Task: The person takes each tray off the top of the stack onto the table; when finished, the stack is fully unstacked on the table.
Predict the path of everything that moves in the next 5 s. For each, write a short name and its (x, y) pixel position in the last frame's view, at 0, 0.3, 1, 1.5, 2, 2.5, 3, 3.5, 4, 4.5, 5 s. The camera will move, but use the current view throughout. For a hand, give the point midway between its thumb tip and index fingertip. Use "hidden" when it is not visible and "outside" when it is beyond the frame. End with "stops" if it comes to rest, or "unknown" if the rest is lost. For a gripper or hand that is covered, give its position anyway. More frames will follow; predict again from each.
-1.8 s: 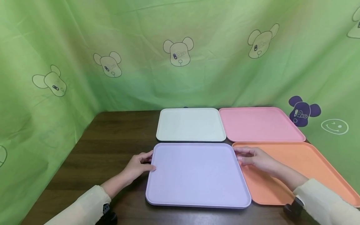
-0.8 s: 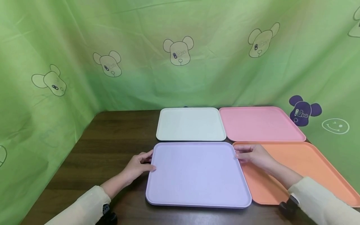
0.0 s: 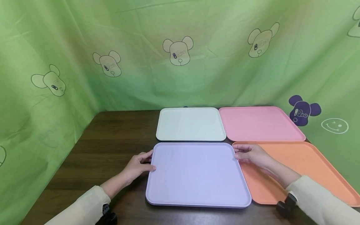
lavender plastic tray: (196, 173) (196, 172) (196, 172) (195, 171) (192, 170) (188, 169) (186, 168) (179, 159) (162, 145) (140, 140) (124, 140)
left hand: (165, 159) (165, 158) (165, 159) (163, 158) (161, 156) (158, 154) (156, 152) (148, 149) (132, 139) (114, 135) (100, 133)

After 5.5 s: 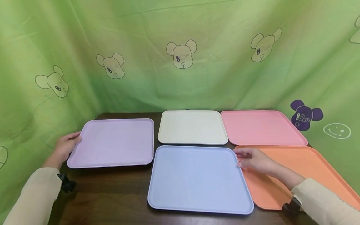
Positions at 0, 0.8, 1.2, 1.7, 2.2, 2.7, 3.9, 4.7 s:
lavender plastic tray: (115, 142) (118, 145) (121, 145) (122, 146) (122, 146) (122, 146) (128, 131) (129, 128)
left hand: (91, 135) (96, 137) (98, 142) (99, 145) (102, 154) (102, 156) (109, 142) (111, 138)

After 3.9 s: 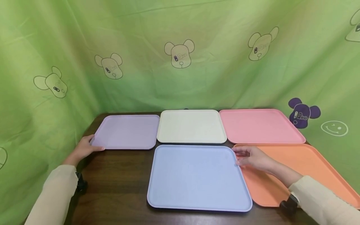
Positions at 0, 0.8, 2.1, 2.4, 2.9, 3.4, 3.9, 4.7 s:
light blue plastic tray: (197, 176) (197, 176) (197, 176) (197, 176) (197, 176) (196, 176) (196, 175) (182, 171)
left hand: (109, 142) (110, 138) (146, 144) (158, 153) (166, 162) (166, 162) (164, 159) (151, 154)

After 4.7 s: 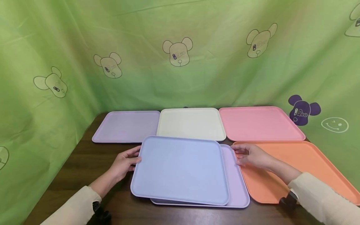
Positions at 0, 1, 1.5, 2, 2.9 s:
light blue plastic tray: (181, 169) (126, 157) (118, 162) (111, 168) (113, 170)
left hand: (151, 152) (104, 149) unknown

